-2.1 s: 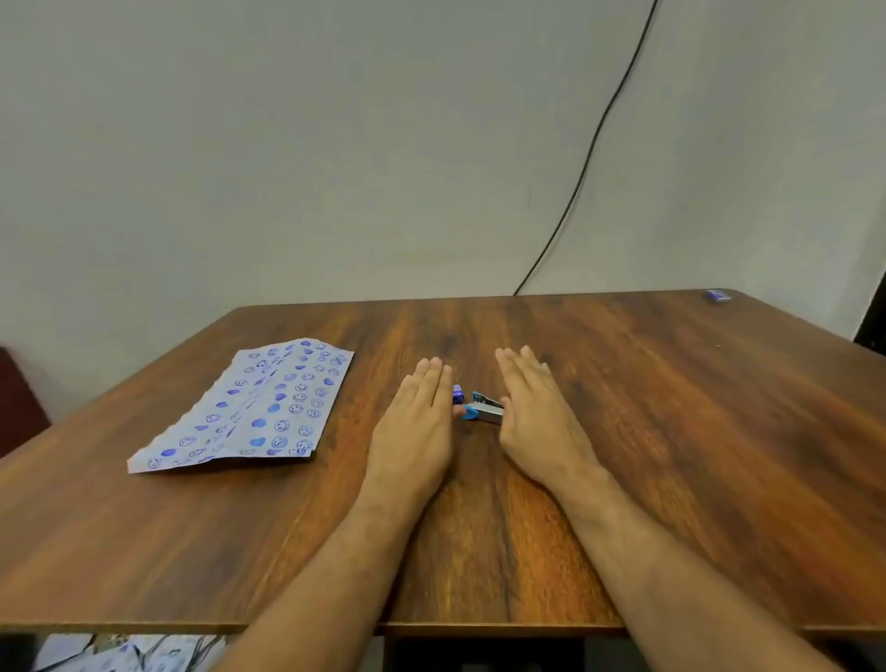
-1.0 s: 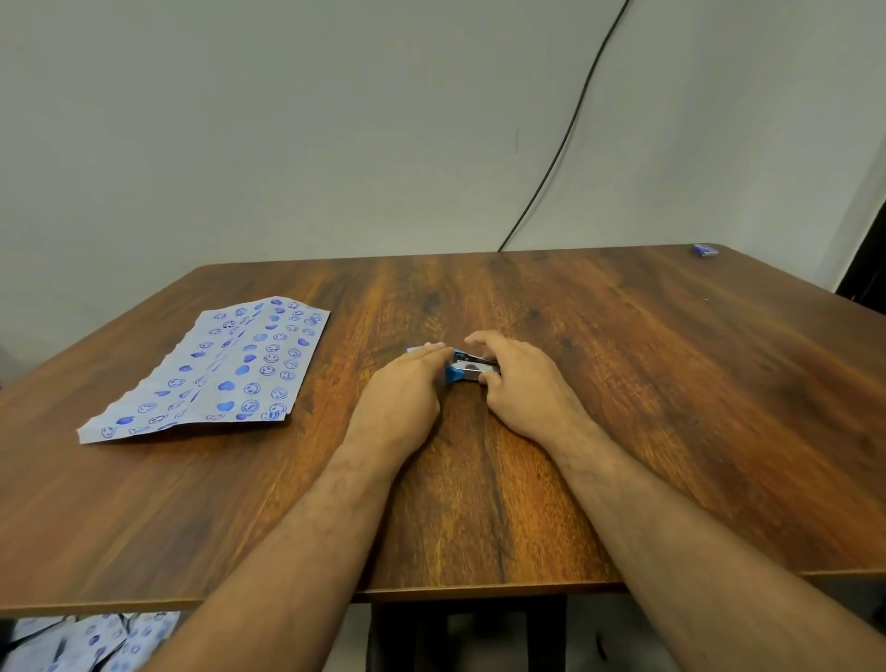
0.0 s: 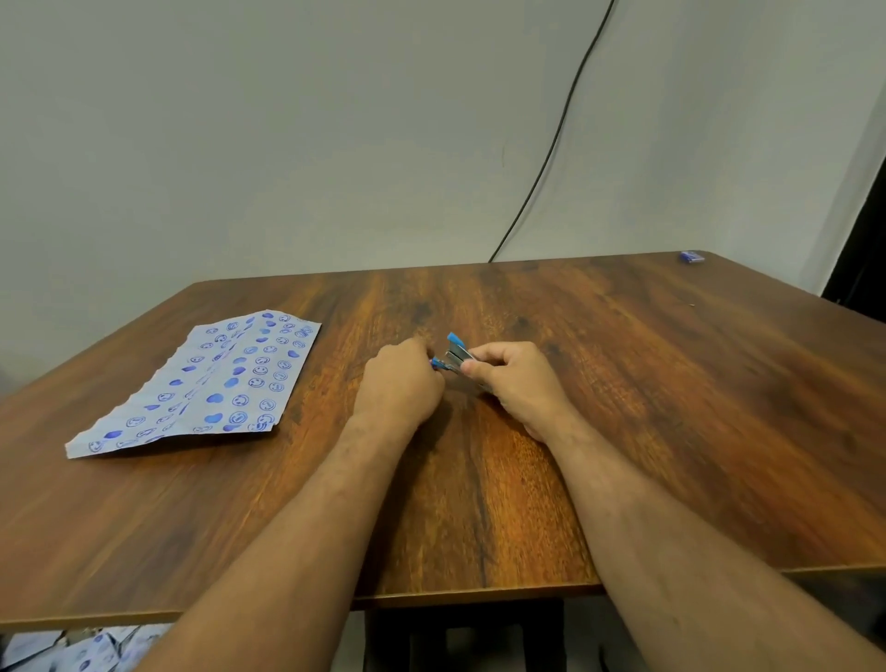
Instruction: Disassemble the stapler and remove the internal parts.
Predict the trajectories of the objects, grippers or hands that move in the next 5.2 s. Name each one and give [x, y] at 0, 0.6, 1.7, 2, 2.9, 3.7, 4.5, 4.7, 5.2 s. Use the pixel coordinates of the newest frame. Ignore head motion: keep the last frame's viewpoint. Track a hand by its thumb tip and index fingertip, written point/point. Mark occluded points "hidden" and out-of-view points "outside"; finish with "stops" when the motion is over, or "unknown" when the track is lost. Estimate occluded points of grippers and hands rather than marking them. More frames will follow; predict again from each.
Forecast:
small blue and metal stapler: [458, 356] [460, 352] [457, 358] [482, 360] [452, 364] [450, 360] [479, 379] [481, 377] [470, 383]
left hand: [426, 368]/[432, 354] [453, 354]/[448, 343] [434, 381]/[456, 348] [430, 378]/[458, 354] [444, 362]/[452, 358] [447, 362]/[454, 358] [419, 381]/[441, 357] [438, 384]/[444, 368] [433, 377]/[438, 372]
right hand: [463, 361]/[455, 358] [462, 367]/[455, 349] [463, 358]/[458, 339] [478, 345]/[475, 332] [455, 374]/[447, 348] [456, 376]/[448, 353] [494, 347]/[520, 313] [493, 350]/[514, 319] [520, 364]/[500, 353]

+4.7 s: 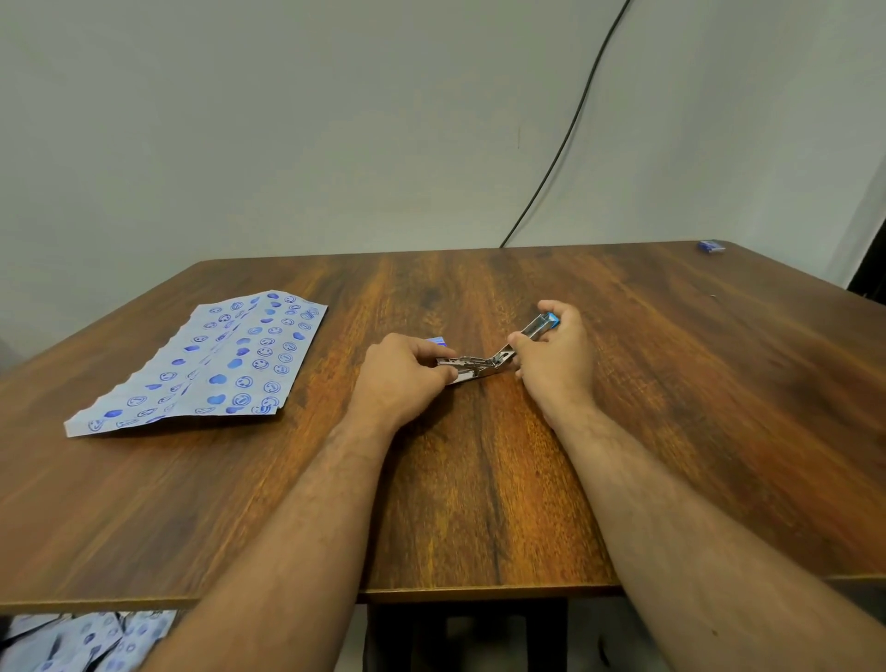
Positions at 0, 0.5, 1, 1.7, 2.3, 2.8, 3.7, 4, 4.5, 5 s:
small blue and metal stapler: [496, 362] [483, 368] [469, 373] [458, 368] [471, 366] stops
left hand: [451, 367]/[457, 351] [446, 360]/[450, 355] [448, 387]/[450, 368] [459, 379]/[466, 355] [457, 381]/[467, 362] [463, 381]/[463, 357] [443, 367]/[446, 343] [443, 375]/[448, 337] [433, 380]/[443, 333] [431, 377]/[456, 349]
right hand: [509, 334]/[532, 302] [536, 350]/[515, 338] [483, 350]/[475, 350] [457, 346]/[458, 353] [466, 366]/[462, 367] [496, 358]/[478, 368] [498, 356]/[459, 350] [470, 364]/[432, 349] [491, 367]/[447, 354] [496, 360]/[457, 351]

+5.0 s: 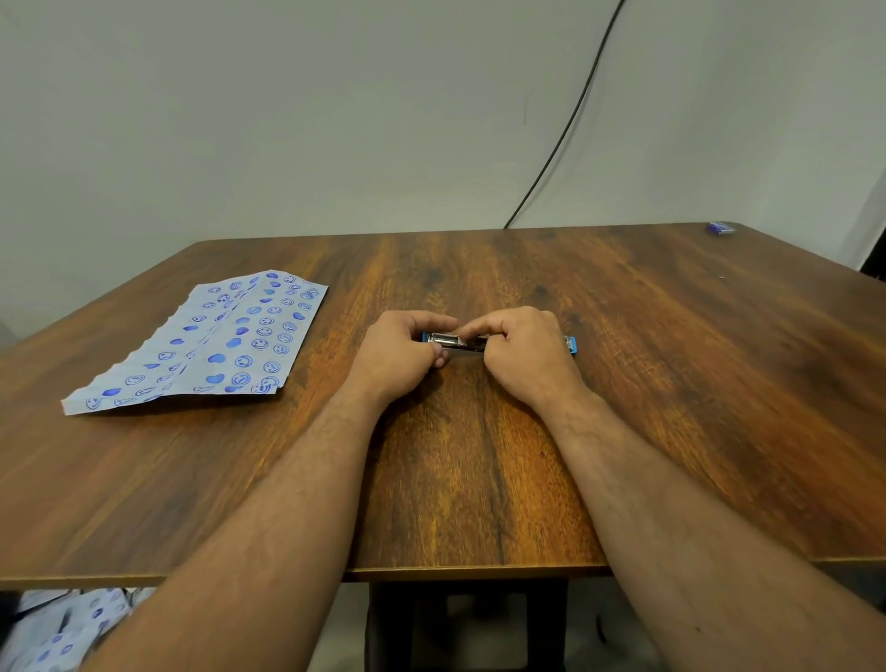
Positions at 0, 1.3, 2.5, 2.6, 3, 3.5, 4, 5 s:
small blue and metal stapler: [472, 344] [472, 344] [464, 328] [465, 328] [465, 331] [461, 336] [463, 345] [464, 345]
left hand: [434, 357]/[458, 329] [433, 353]/[456, 325] [456, 342]/[464, 312] [453, 339]/[464, 322] [453, 341]/[461, 325] [454, 331]/[461, 323] [460, 331]/[464, 330] [413, 322]/[433, 308]
right hand: [499, 340]/[460, 330] [499, 341]/[462, 334] [488, 324]/[481, 305] [487, 324]/[480, 307] [472, 331]/[477, 313] [469, 328]/[456, 324] [467, 331]/[461, 331] [497, 324]/[495, 319]

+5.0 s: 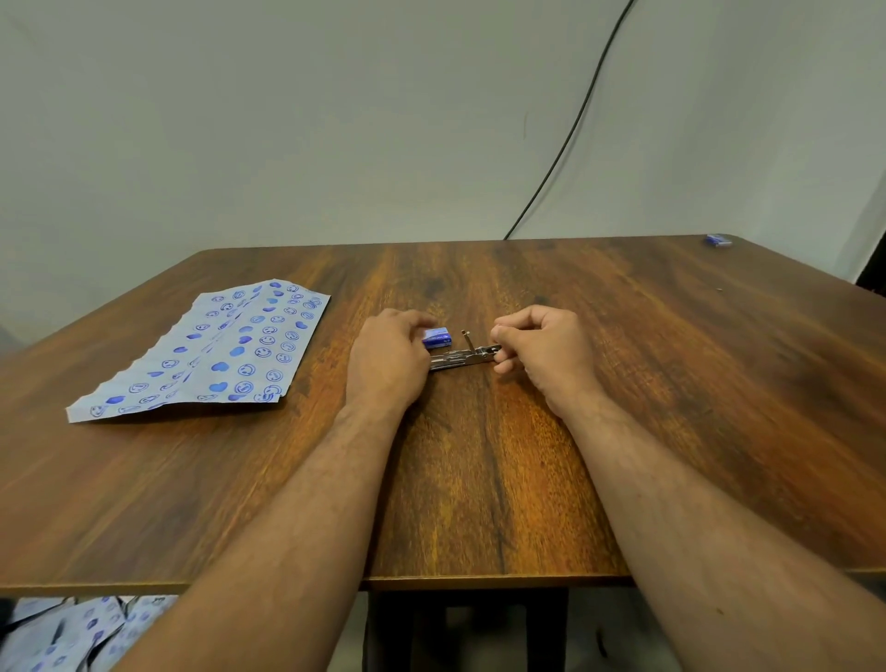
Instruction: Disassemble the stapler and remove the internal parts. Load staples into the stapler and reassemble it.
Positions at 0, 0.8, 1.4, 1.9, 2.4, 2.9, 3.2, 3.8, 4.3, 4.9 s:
small blue and metal stapler: [468, 358] [474, 355] [482, 347] [495, 350] stops
small blue staple box: [436, 338] [435, 340] [439, 341] [423, 289] [472, 317] [471, 330] [460, 325] [460, 332] [451, 325] [434, 310]
left hand: [415, 332]/[435, 318] [421, 341]/[423, 331] [438, 336]/[429, 343] [418, 291]/[419, 279] [450, 341]/[467, 307] [444, 348]/[461, 325] [426, 322]/[428, 312] [481, 357]/[468, 316] [463, 340]/[443, 295] [417, 310]/[428, 285]
right hand: [498, 334]/[496, 330] [499, 342]/[503, 333] [507, 335]/[499, 326] [526, 326]/[503, 332] [513, 297]/[485, 335] [501, 317]/[485, 350] [496, 337]/[487, 359] [494, 332]/[498, 363] [496, 331]/[496, 363] [519, 330]/[483, 316]

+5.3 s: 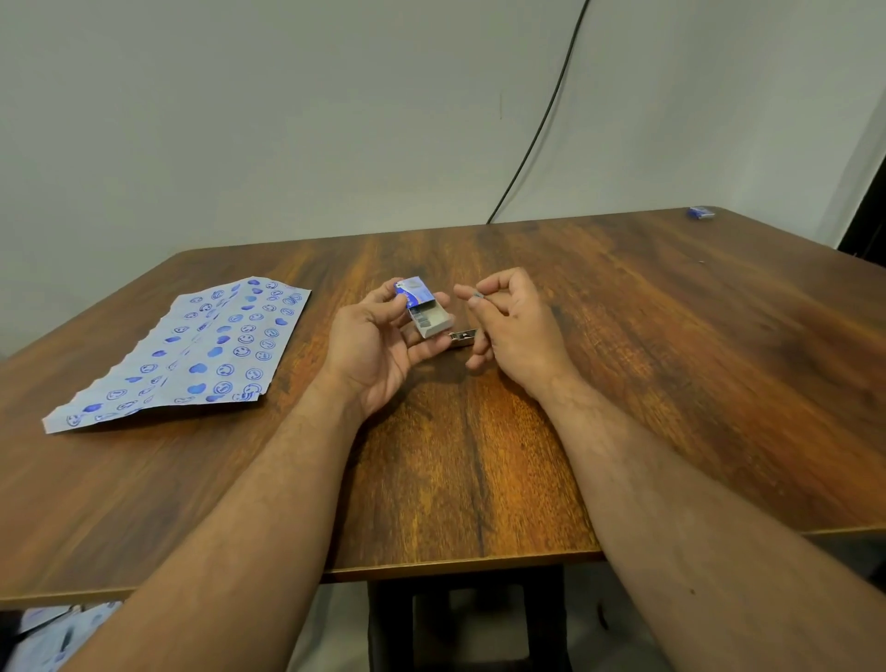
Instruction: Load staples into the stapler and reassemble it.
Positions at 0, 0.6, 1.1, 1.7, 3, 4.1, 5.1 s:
small blue staple box: [424, 306] [428, 317] [429, 329] [432, 329] [432, 332] [429, 323] [423, 318]
left hand: [406, 300]/[420, 284] [411, 307]/[418, 290] [416, 325]/[431, 314] [417, 325]/[431, 310] [425, 335]/[438, 318] [415, 325]/[426, 309] [414, 318]/[414, 294]
right hand: [474, 295]/[481, 292] [462, 304]/[448, 296] [455, 327]/[428, 326] [470, 326]/[434, 322] [440, 343]/[438, 347] [462, 309]/[461, 311] [437, 318]/[440, 321]

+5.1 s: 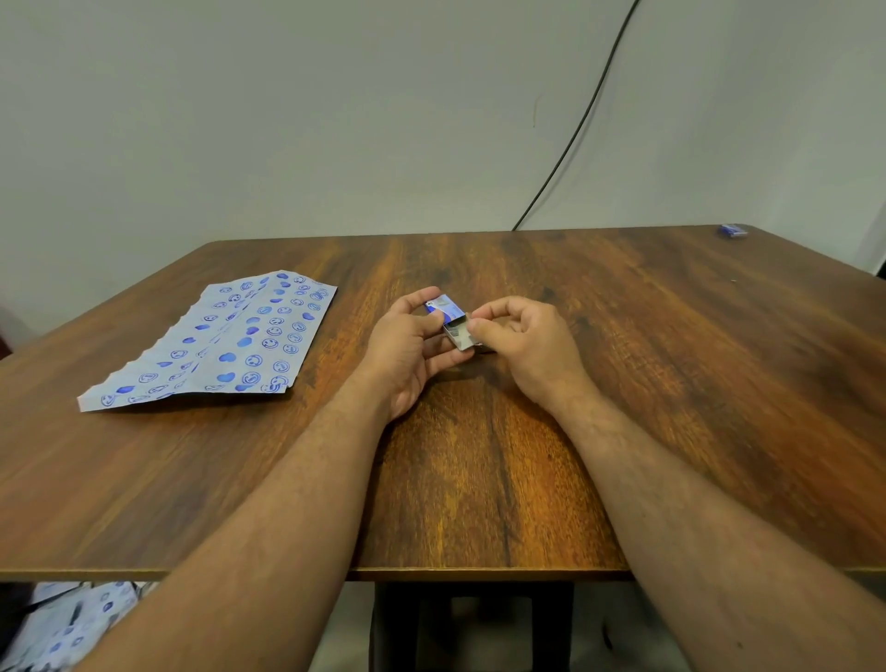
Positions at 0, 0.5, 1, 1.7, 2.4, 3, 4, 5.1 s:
small blue and metal stapler: [483, 348] [483, 348] [483, 348] [483, 348] [483, 348] [483, 348] [456, 350] [469, 347]
small blue staple box: [453, 320] [451, 312] [460, 302] [420, 313] [447, 331] stops
left hand: [442, 320]/[444, 296] [444, 317]/[444, 286] [475, 344]/[456, 280] [441, 314]/[422, 307] [483, 328]/[494, 302] [475, 325]/[484, 303] [431, 348]/[441, 328] [441, 365]/[445, 344]
right hand: [468, 321]/[470, 324] [470, 317]/[468, 324] [475, 308]/[483, 324] [522, 326]/[496, 322] [488, 320]/[505, 283] [483, 323]/[473, 313] [487, 333]/[476, 334] [445, 341]/[454, 353]

